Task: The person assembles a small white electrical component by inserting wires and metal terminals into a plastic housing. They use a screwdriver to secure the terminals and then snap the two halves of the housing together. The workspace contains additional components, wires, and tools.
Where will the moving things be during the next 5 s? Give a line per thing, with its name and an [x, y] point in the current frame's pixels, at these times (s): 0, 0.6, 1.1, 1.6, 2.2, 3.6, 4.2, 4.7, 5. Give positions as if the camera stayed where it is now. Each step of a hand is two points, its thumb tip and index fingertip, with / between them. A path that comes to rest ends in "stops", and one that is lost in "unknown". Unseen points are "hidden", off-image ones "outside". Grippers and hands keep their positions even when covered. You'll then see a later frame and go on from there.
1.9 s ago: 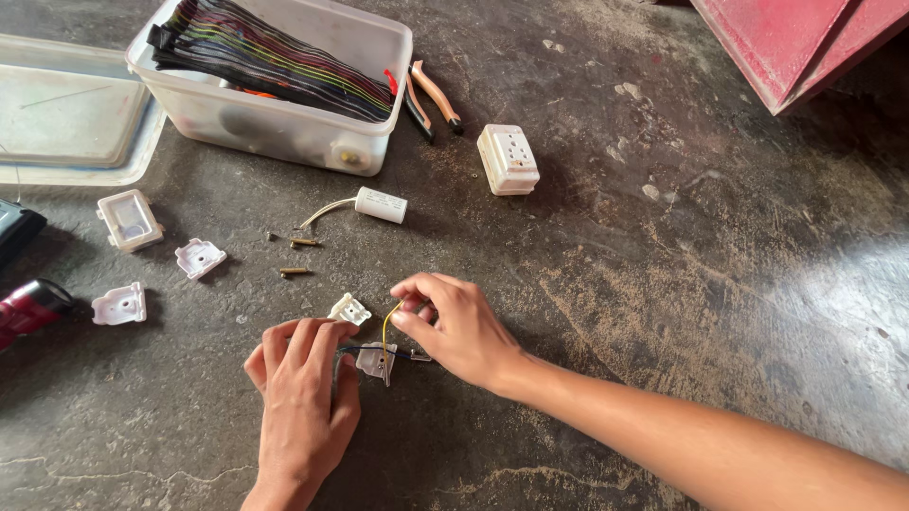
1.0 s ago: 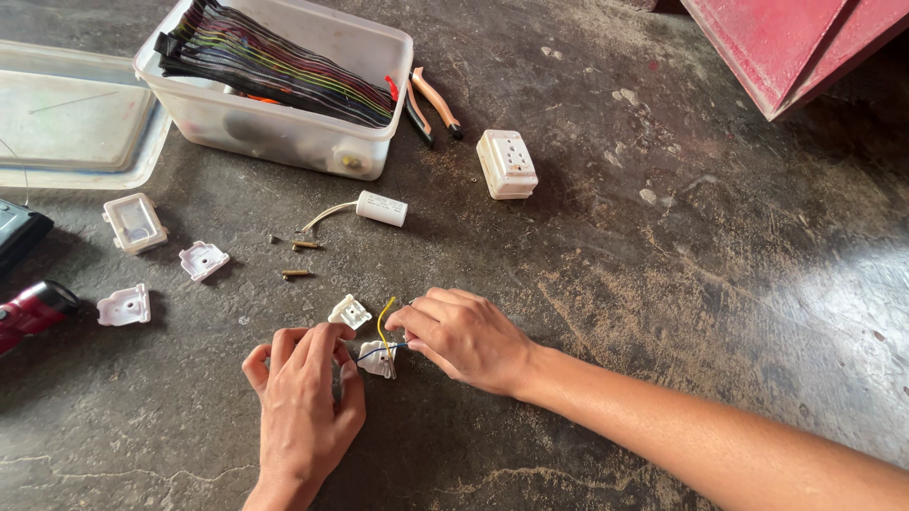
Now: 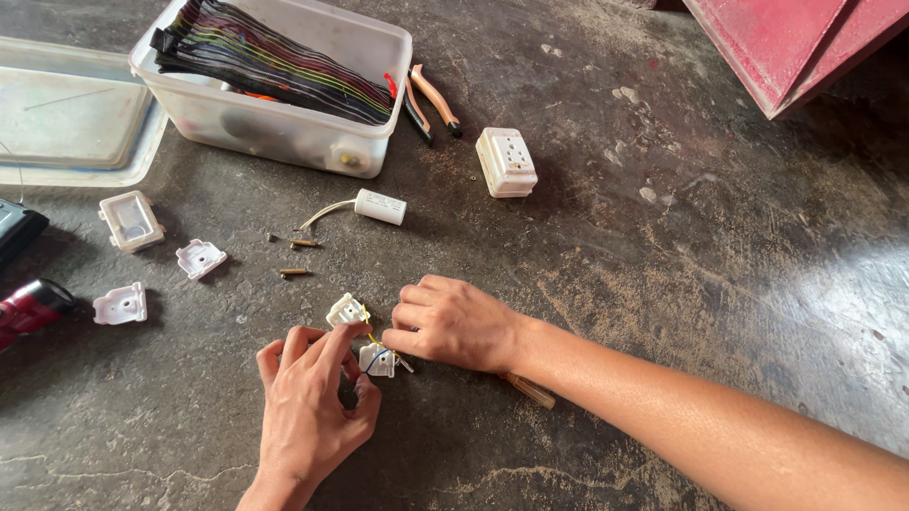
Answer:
yellow wire with metal pin: [371, 334] [363, 342] [354, 348] [345, 355] [340, 347] hidden [344, 348] [357, 349] [363, 333]
left hand: [364, 384]/[365, 328] [367, 387]/[369, 324] [368, 387]/[366, 346] [365, 386]/[368, 357] [365, 375]/[360, 360] [363, 366]/[363, 345] [369, 364]/[348, 327] [365, 362]/[346, 339] [369, 360]/[344, 323]
right hand: [407, 343]/[397, 339] [398, 348]/[390, 343] [404, 349]/[408, 345] [398, 381]/[408, 351] [387, 375]/[416, 357] [398, 355]/[410, 356] [391, 362]/[393, 354] [382, 351]/[398, 346] [386, 343]/[401, 331]

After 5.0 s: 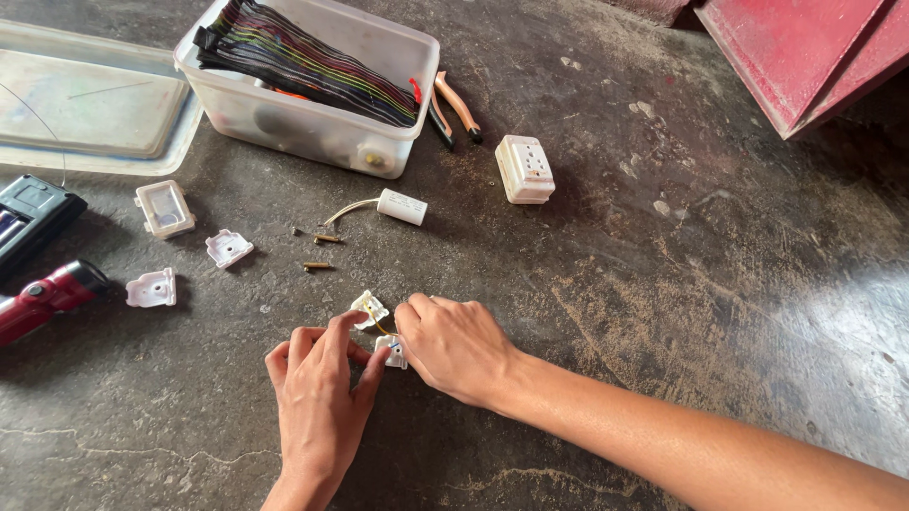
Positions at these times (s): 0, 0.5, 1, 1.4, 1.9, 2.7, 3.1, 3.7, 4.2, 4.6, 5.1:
yellow wire with metal pin: [381, 326] [384, 337] [382, 328] [379, 327] [378, 327] [406, 300] [411, 302] [383, 325] stops
left hand: [386, 352]/[363, 316] [386, 358]/[376, 341] [386, 361]/[360, 327] [386, 362]/[367, 336] [383, 362]/[368, 339] [374, 374]/[378, 361] [377, 369]/[375, 359] [375, 369]/[375, 354] [372, 370]/[378, 355] [370, 372]/[377, 354] [363, 377]/[385, 335]
right hand: [403, 337]/[417, 326] [416, 357]/[419, 344] [394, 366]/[391, 351] [400, 355]/[389, 345] [406, 367]/[385, 347] [422, 329]/[415, 313] [422, 335]/[418, 314] [403, 362]/[392, 345] [395, 366]/[388, 350] stops

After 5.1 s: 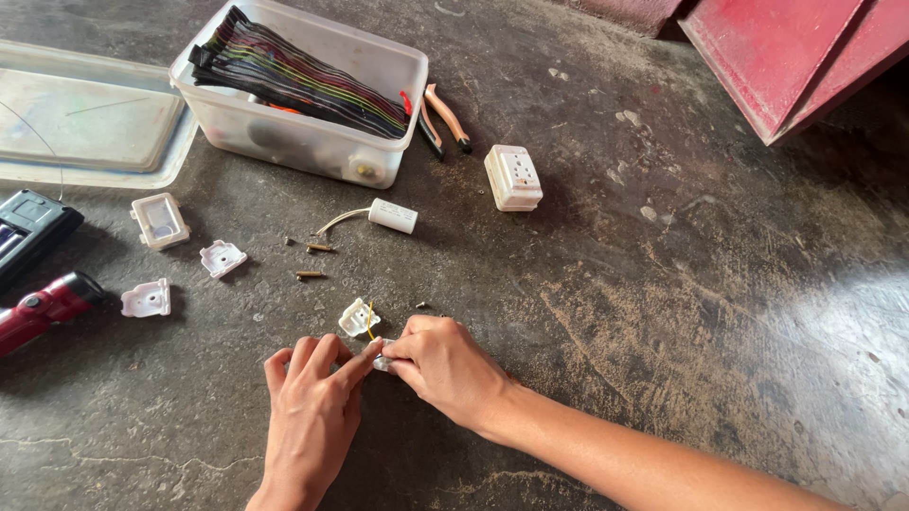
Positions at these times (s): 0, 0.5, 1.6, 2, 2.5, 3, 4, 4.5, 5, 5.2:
cream-white plug housing half: [358, 318] [358, 318] [357, 290] [467, 332] [474, 351] stops
yellow wire with metal pin: [369, 331] [368, 328] [373, 326] [380, 322] [392, 314] [389, 316] [378, 318] stops
blue wire with metal pin: hidden hidden [385, 351] [388, 359] [388, 359] [386, 361] [362, 359] [360, 363] [384, 361] [383, 360]
small metal screw: [422, 305] [422, 305] [422, 305] [422, 305] [422, 305] [422, 305] [396, 346] [396, 350] hidden hidden
left hand: [357, 382]/[378, 340] [370, 391]/[371, 338] [363, 385]/[376, 338] [362, 386]/[383, 340] [376, 373]/[380, 340] [368, 375]/[374, 340] [360, 380]/[381, 348] stops
right hand: [388, 367]/[385, 357] [416, 365]/[382, 349] [349, 295]/[353, 285] [466, 322]/[463, 314] [468, 317]/[469, 311] [432, 314]/[431, 298] [402, 346]/[396, 336] [405, 351]/[401, 345] [402, 356]/[400, 348] [400, 358]/[398, 350]

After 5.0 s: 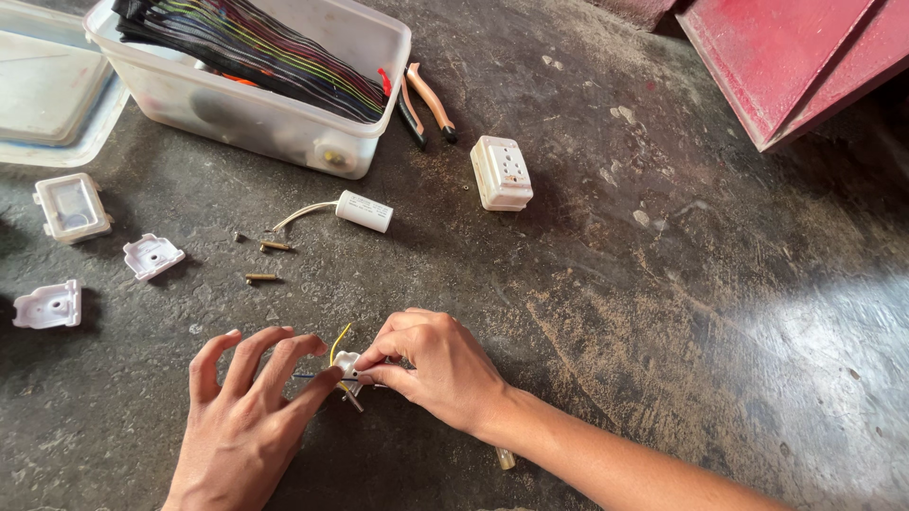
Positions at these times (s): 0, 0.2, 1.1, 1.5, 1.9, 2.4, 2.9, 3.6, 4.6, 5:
cream-white plug housing half: [448, 371] [448, 371] [448, 371] [448, 371] [448, 371] [448, 371] [448, 371] [448, 371] [485, 352] [459, 336]
yellow wire with metal pin: [334, 351] [332, 351] [330, 351] [320, 356] [292, 358] [255, 362] [215, 366] [234, 371] stops
blue wire with metal pin: [342, 379] [341, 378] [307, 372] [316, 379] [326, 387] [317, 387] [272, 351] [292, 339] stops
small metal screw: hidden hidden hidden hidden hidden hidden hidden [535, 367] [523, 363] [502, 353]
left hand: [308, 405]/[339, 371] [307, 404]/[338, 370] [305, 402]/[336, 369] [302, 403]/[334, 365] [277, 387]/[323, 350] [286, 400]/[302, 374] [233, 359]/[232, 347] [418, 389]/[418, 328] [446, 359]/[507, 348] [479, 371]/[472, 298]
right hand: [362, 378]/[361, 367] [360, 380]/[359, 369] [352, 374]/[362, 365] [353, 375]/[361, 364] [353, 377]/[363, 367] [352, 375]/[366, 366] [351, 357]/[361, 356] [551, 366]/[526, 360] [552, 362]/[509, 354] [522, 353]/[491, 345]

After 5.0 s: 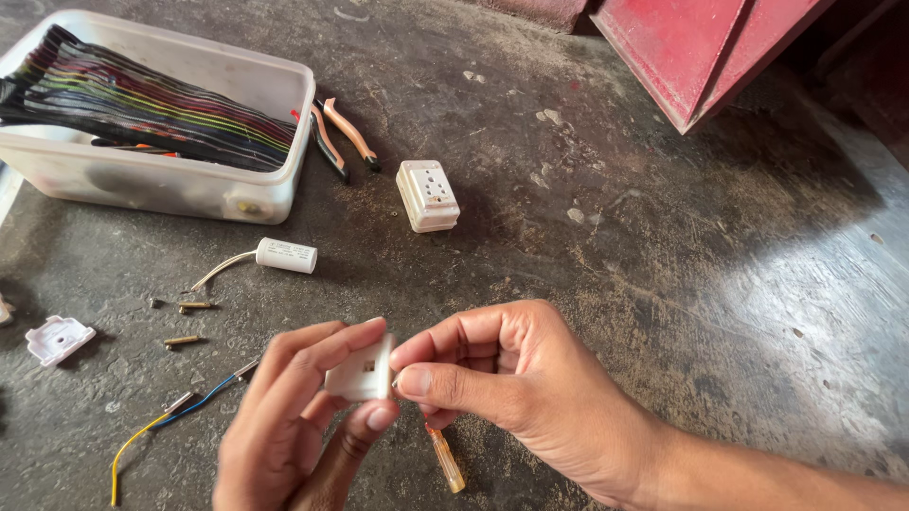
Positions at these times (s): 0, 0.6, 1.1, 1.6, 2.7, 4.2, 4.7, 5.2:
cream-white plug housing half: [361, 369] [324, 370] [331, 371] [341, 376] [338, 392] [341, 376] [357, 381] [310, 413]
small metal screw: [395, 382] [359, 362] [347, 368] [349, 370] [357, 387] [356, 374] hidden hidden
left hand: [391, 400]/[376, 329] [355, 408]/[329, 321] [353, 419]/[337, 322] [374, 435]/[351, 320] [363, 453]/[348, 338] [355, 424]/[339, 323] [364, 426]/[348, 335] [263, 394]/[258, 329]
right hand: [410, 380]/[393, 374] [374, 372]/[369, 357] [365, 381]/[365, 358] [367, 382]/[363, 354] [367, 401]/[385, 384] [365, 395]/[387, 378] [367, 384]/[362, 351] [343, 418]/[344, 380]

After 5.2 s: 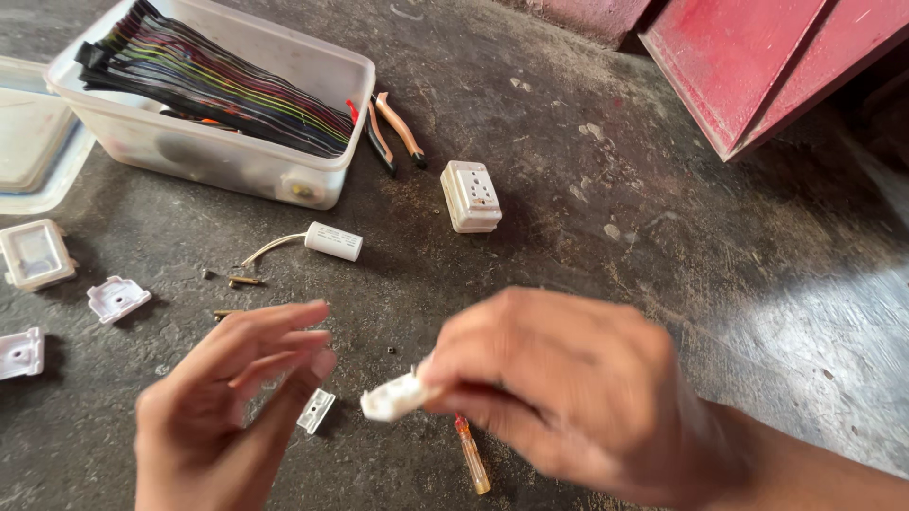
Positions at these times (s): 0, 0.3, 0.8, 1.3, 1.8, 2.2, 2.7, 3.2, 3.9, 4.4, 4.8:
greyish-white plug housing half: [314, 410] [309, 397] [360, 416] [410, 414] [440, 465] [411, 426] [321, 410] [324, 419] [335, 424] stops
cream-white plug housing half: [398, 397] [406, 433] [409, 438] [402, 464] [409, 427] [392, 397] [387, 354] [388, 376] [392, 382] [403, 389] [394, 377]
left hand: [318, 375]/[316, 311] [318, 470]/[326, 367] [373, 466]/[379, 380] [414, 448]/[429, 360] [410, 470]/[445, 384] [370, 434]/[396, 347] [294, 445]/[327, 383] [301, 434]/[308, 397] [344, 418]/[355, 414] [325, 404]/[343, 377] [242, 377]/[219, 335]
right hand: [426, 405]/[430, 368] [442, 466]/[439, 427] [433, 443]/[441, 403] [433, 466]/[437, 425] [445, 431]/[447, 392] [445, 420]/[454, 378] [404, 360]/[398, 348] [408, 381]/[396, 372] [414, 385]/[402, 376] [422, 390]/[415, 381] [409, 379]/[410, 372]

